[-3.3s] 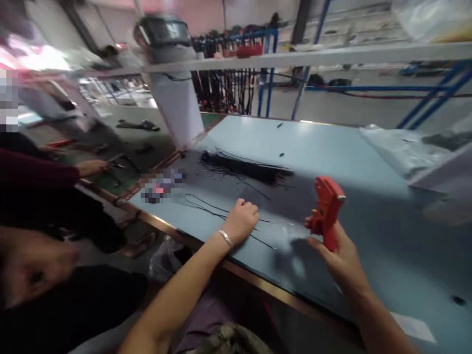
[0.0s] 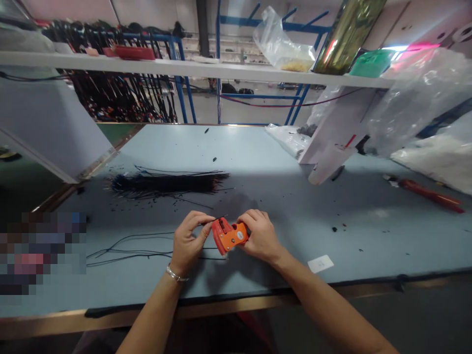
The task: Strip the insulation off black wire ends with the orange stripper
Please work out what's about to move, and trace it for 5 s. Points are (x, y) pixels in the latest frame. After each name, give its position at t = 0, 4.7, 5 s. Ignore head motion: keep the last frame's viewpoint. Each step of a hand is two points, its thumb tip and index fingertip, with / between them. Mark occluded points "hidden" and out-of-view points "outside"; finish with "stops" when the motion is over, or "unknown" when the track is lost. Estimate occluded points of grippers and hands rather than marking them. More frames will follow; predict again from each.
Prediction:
single black wire: (159, 233) hidden (169, 247)

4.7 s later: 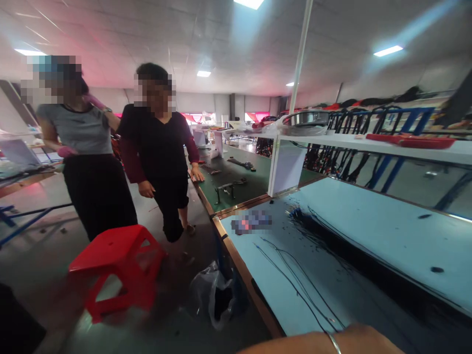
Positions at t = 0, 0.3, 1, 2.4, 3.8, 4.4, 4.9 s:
single black wire: hidden (322, 292) (328, 270) stops

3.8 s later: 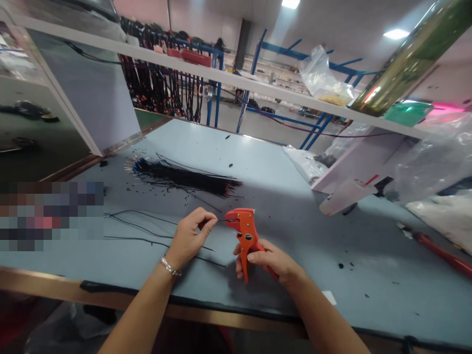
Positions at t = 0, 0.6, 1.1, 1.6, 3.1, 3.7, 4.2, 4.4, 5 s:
right hand: (248, 258)/(237, 253) (247, 259)/(239, 259) (245, 258)/(244, 264) (243, 258)/(247, 265) (249, 249)/(242, 251) (249, 253)/(242, 257) (245, 251)/(245, 260) (245, 249)/(246, 262) (243, 247)/(247, 262)

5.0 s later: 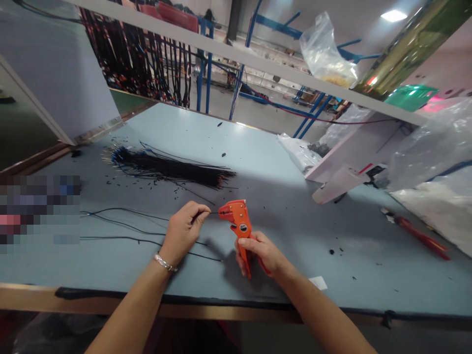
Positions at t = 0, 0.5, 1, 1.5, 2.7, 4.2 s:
orange wire stripper: (243, 229) (242, 229) (244, 227) (244, 226) (244, 225) (256, 214)
left hand: (207, 212)/(210, 216) (203, 211)/(206, 214) (209, 215)/(212, 215) (209, 213)/(212, 213) (206, 210)/(207, 210) (204, 207)/(204, 207)
right hand: (238, 242)/(241, 255) (241, 242)/(239, 250) (242, 240)/(242, 252) (241, 242)/(241, 252) (246, 244)/(235, 244) (255, 232)/(244, 228)

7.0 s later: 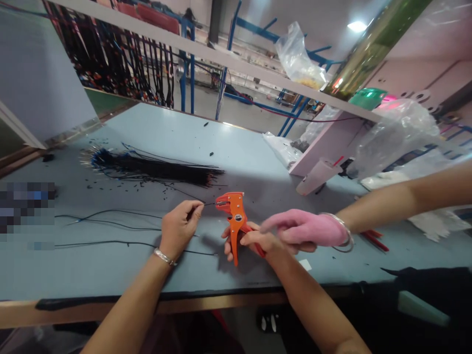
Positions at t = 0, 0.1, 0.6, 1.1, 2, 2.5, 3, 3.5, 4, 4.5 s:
orange wire stripper: (237, 220) (238, 219) (238, 215) (240, 212) (243, 210) (242, 209) stops
single black wire: (144, 214) (144, 213) (146, 213) (153, 211) (161, 210) stops
left hand: (199, 207)/(202, 208) (200, 206)/(202, 207) (204, 211)/(206, 213) (212, 211)/(212, 217) (223, 211)/(223, 219) (224, 212)/(224, 220) (223, 213)/(223, 220) (224, 213)/(225, 219) (223, 211)/(225, 216) (220, 210)/(221, 212)
right hand: (242, 236)/(231, 230) (240, 240)/(228, 235) (239, 238)/(226, 231) (237, 233)/(229, 222) (238, 230)/(232, 221) (240, 229)/(236, 226) (239, 232)/(236, 229) (234, 225)/(237, 230) (231, 222)/(238, 229) (236, 222)/(232, 224)

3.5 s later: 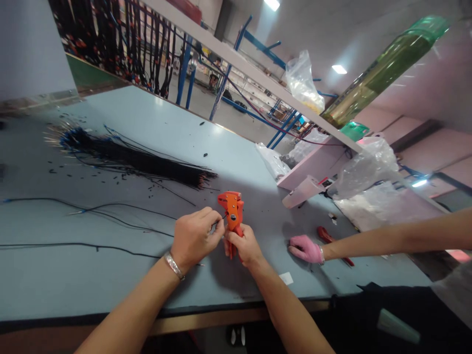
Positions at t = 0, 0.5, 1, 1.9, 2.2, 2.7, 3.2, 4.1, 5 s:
left hand: (217, 220)/(217, 227) (216, 218)/(216, 223) (211, 216)/(212, 219) (212, 216)/(213, 219) (218, 218)/(217, 223) (216, 218)/(216, 224) (216, 219)/(215, 225) (215, 216)/(216, 219) (215, 216)/(216, 218)
right hand: (225, 234)/(227, 239) (222, 230)/(228, 239) (228, 231)/(223, 232) (227, 233)/(223, 229) (226, 234)/(225, 235) (225, 234)/(224, 237) (222, 230)/(225, 243) (220, 228)/(222, 238) (219, 225)/(224, 236)

